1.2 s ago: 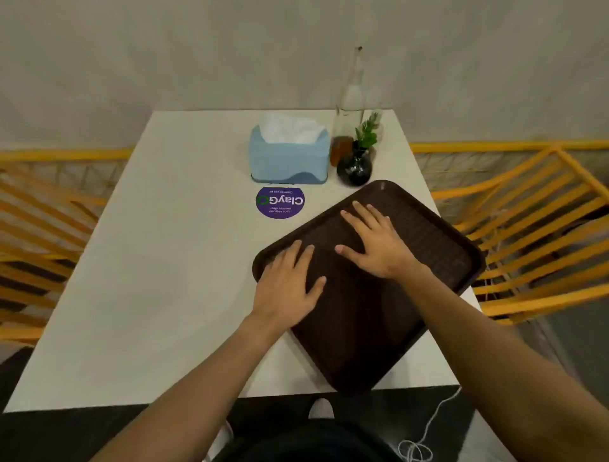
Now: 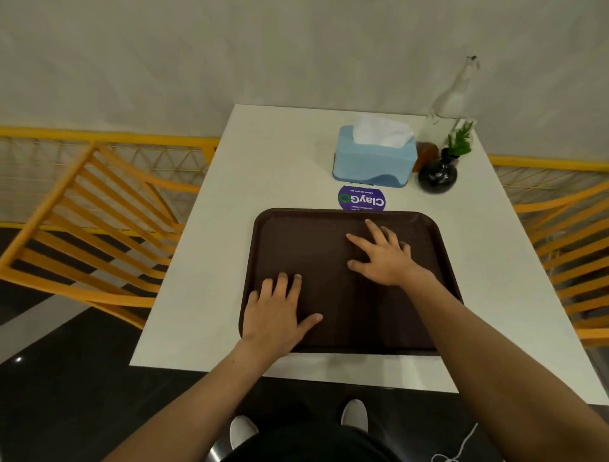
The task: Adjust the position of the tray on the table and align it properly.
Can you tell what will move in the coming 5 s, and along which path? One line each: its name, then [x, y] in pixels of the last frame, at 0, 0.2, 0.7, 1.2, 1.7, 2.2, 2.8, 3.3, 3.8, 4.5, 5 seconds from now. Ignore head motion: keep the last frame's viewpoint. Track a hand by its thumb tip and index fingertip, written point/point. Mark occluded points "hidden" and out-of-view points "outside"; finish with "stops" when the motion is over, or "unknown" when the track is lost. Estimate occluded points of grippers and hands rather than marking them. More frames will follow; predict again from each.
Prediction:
dark brown plastic tray: [348, 276] [330, 272] [290, 283] [286, 270] [280, 271] [262, 256] [256, 259] [263, 237] [259, 241] stops
left hand: [320, 310]/[297, 273] [289, 299]/[273, 268] [237, 309]/[234, 282] [218, 261]/[214, 245] [227, 274]/[203, 249] [198, 242]/[188, 219] [187, 270]/[176, 241] [200, 249]/[186, 220] [197, 253]/[182, 224] stops
right hand: [349, 263]/[348, 235] [329, 258]/[336, 234] [310, 256]/[325, 240] [352, 259]/[344, 237] [326, 244]/[334, 220] [310, 250]/[331, 228] [296, 276]/[326, 252] [299, 254]/[330, 232] [294, 258]/[327, 233] stops

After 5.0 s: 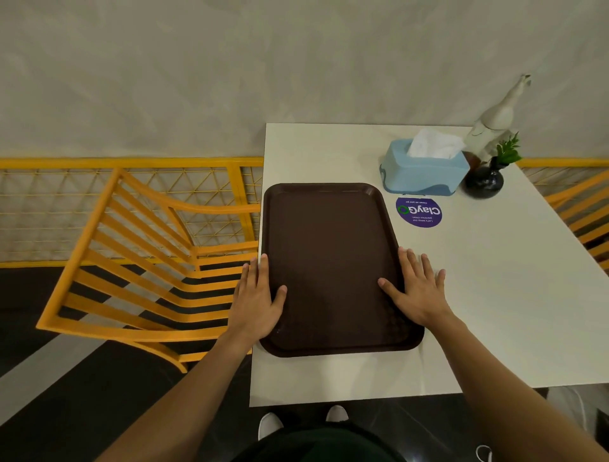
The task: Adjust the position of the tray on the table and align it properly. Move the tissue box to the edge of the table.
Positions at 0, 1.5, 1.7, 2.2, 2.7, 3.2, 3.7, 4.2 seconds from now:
dark brown plastic tray: [333, 263] [322, 248] stops
light blue tissue box: [424, 167] [426, 164] [426, 161] [380, 140] [320, 135] [303, 129] [299, 123] [297, 118]
left hand: [284, 282]/[260, 253] [419, 178]/[396, 161] [417, 173]/[396, 157] [369, 153]/[348, 134] [307, 147]/[289, 127] [289, 140]/[275, 123] [287, 133]/[271, 118] [284, 127]/[268, 118]
right hand: [381, 276]/[404, 248] [446, 184]/[463, 164] [445, 179]/[458, 161] [402, 155]/[415, 138] [343, 150]/[357, 134] [324, 140]/[337, 128] [315, 133]/[328, 120] [314, 133]/[327, 117]

